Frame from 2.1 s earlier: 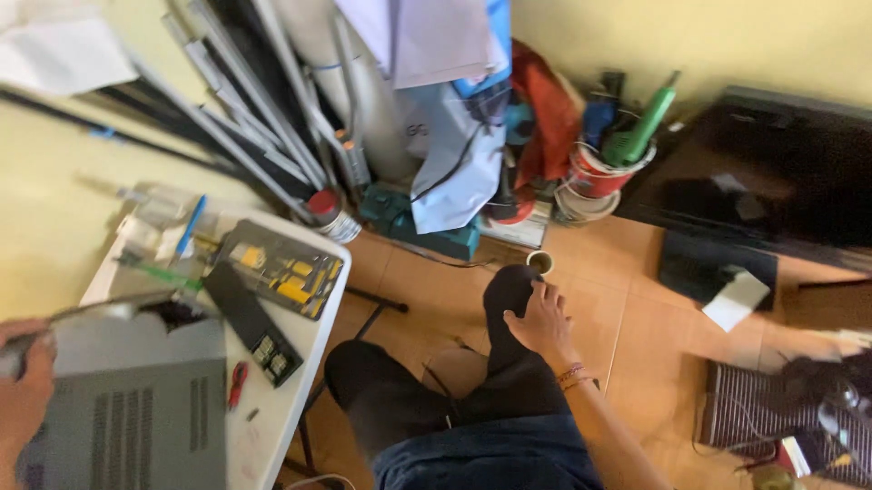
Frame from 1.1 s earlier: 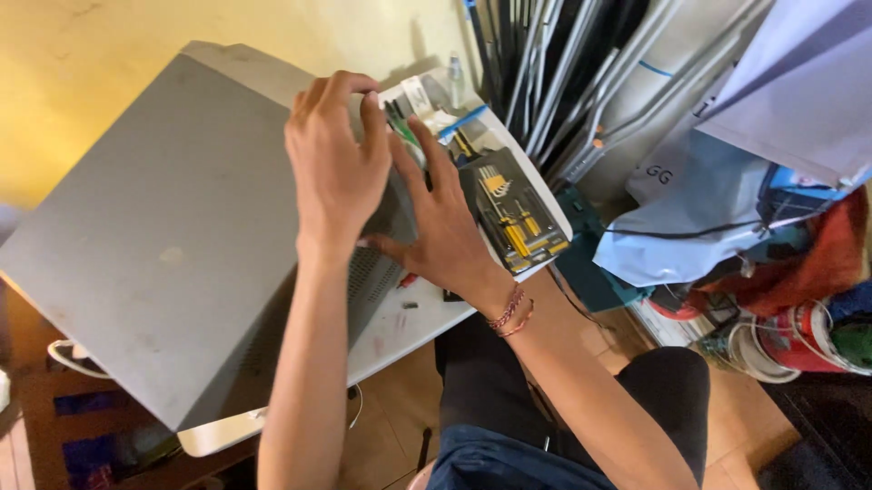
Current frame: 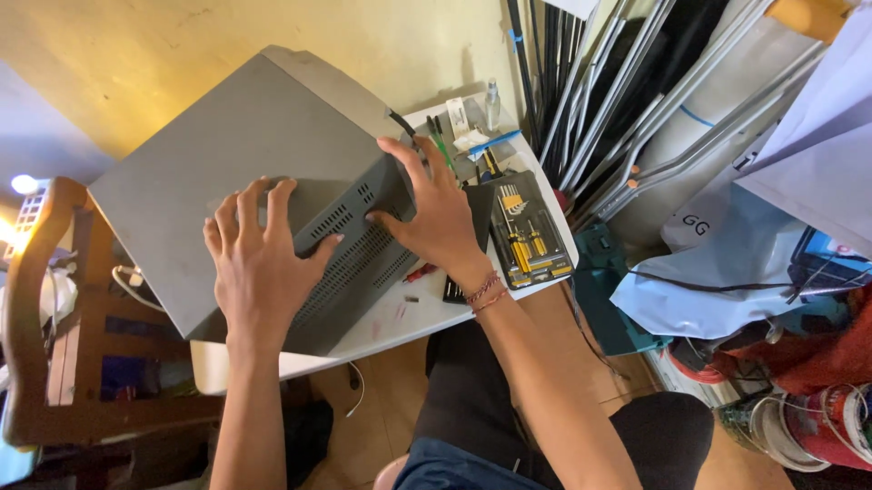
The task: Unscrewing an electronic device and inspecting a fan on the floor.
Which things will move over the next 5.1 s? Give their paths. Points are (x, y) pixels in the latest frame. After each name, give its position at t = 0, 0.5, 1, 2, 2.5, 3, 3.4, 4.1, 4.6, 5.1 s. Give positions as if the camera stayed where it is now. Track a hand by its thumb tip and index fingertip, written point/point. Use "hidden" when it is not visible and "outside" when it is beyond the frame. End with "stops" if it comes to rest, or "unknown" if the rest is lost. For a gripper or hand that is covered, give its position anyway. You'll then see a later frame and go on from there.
right hand: (372, 222)/(385, 141) (388, 214)/(389, 142) (387, 214)/(387, 141) stops

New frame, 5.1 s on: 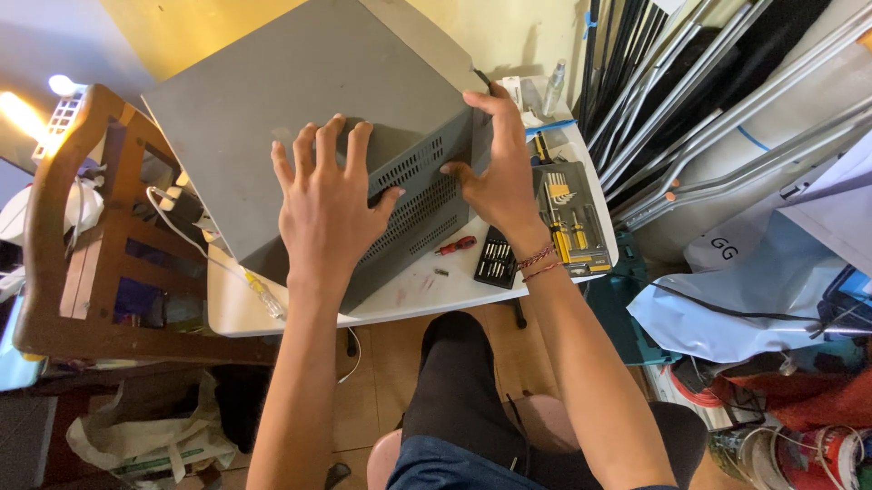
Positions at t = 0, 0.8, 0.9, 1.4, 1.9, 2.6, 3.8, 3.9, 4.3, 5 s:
yellow and black screwdriver: (559, 229) (559, 229) (559, 229) (561, 234) (564, 238) (575, 237) (573, 228) (570, 230) (567, 230) hidden
right hand: (442, 166)/(468, 97) (441, 169)/(470, 98) (440, 170)/(470, 100) (508, 216)/(539, 156) (551, 244)/(568, 230) (577, 235)/(580, 232) (566, 231)/(577, 222) (560, 233)/(573, 222) (558, 234)/(572, 221) (502, 193)/(512, 165)

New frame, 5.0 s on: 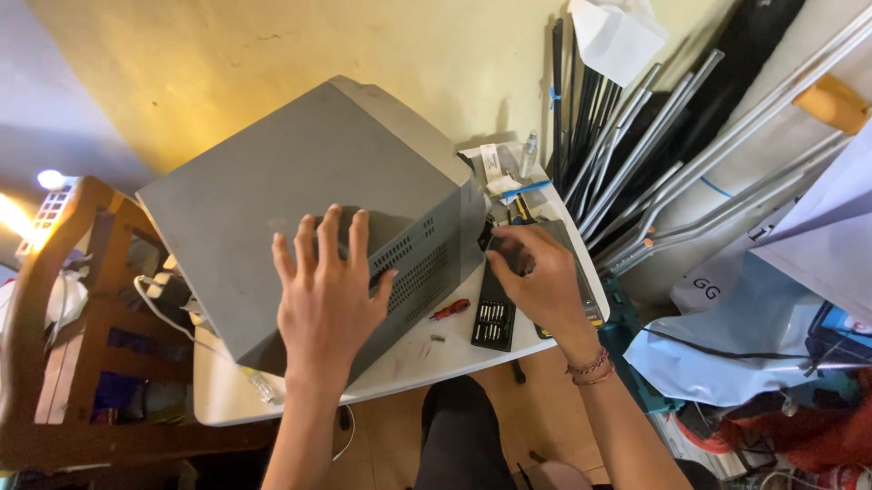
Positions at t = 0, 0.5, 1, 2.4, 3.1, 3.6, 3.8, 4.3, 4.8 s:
small red screwdriver: (451, 309) (451, 309) (451, 309) (451, 309) (442, 311) (462, 293) (448, 302) (455, 298) (455, 298)
left hand: (392, 272)/(356, 214) (383, 268)/(360, 209) (377, 272)/(359, 213) (365, 299)/(362, 218) (365, 297)/(364, 217) (360, 293)/(364, 224) stops
right hand: (490, 256)/(496, 230) (427, 244)/(424, 182) (455, 224)/(430, 184) (456, 233)/(464, 226) (453, 313)/(447, 307) (464, 301)/(465, 290) (459, 307)/(452, 298) (531, 284)/(534, 267) (540, 285)/(547, 271)

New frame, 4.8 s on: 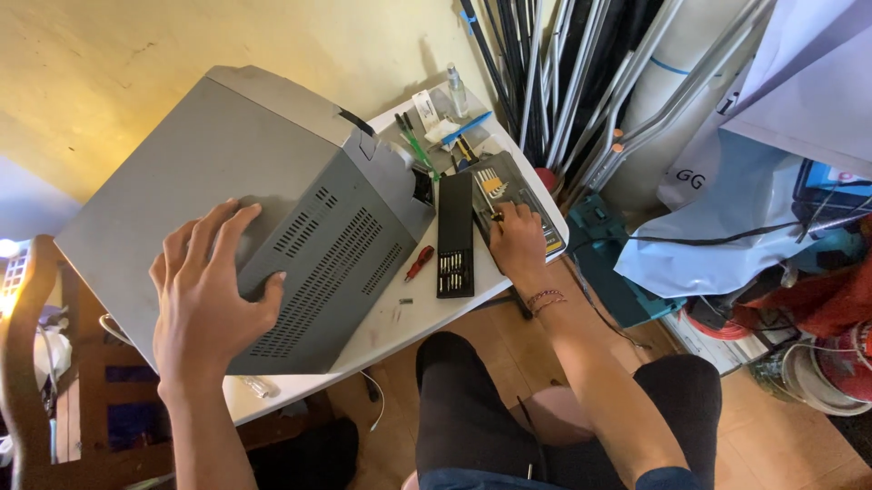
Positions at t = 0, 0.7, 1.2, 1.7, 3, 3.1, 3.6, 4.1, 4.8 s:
yellow and black screwdriver: (495, 214) (420, 225) (412, 221) (407, 218) (406, 220) (404, 217) (397, 205) stops
left hand: (276, 281)/(252, 211) (327, 224)/(306, 124) (347, 155)/(327, 98) (347, 155)/(325, 96) (349, 154)/(327, 96) (351, 154)/(328, 95) (352, 154)/(334, 96) (353, 128)/(340, 98) (354, 125)/(341, 94)
right hand: (495, 223)/(498, 207) (415, 224)/(415, 217) (411, 219)/(412, 218) (410, 219)/(411, 217) (407, 222)/(409, 214) (406, 222)/(405, 211) (396, 211)/(392, 192) (400, 213)/(397, 199) (403, 217)/(397, 201)

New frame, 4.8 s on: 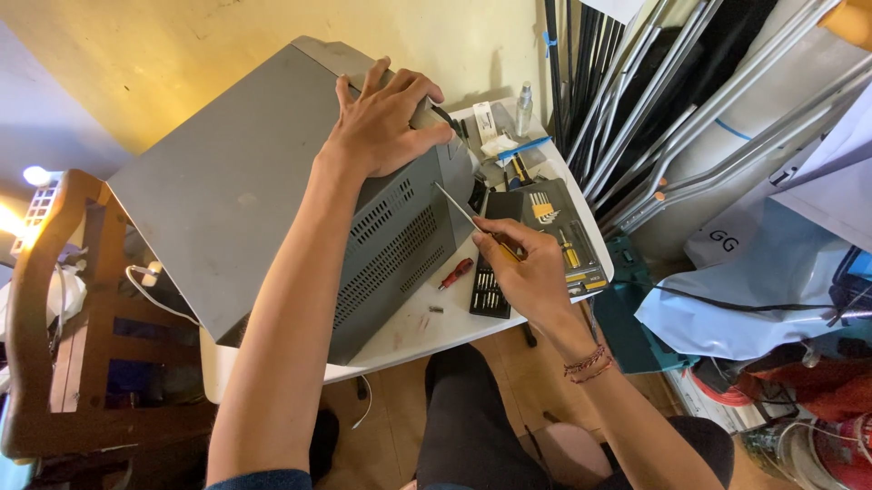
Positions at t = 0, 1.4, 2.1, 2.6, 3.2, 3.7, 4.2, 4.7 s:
right hand: (478, 240)/(473, 222) (481, 226)/(472, 216) (490, 217)/(470, 218) (474, 237)/(470, 220) (475, 235)/(468, 222) (473, 240)/(469, 222) (473, 240)/(469, 221) (480, 229)/(468, 219)

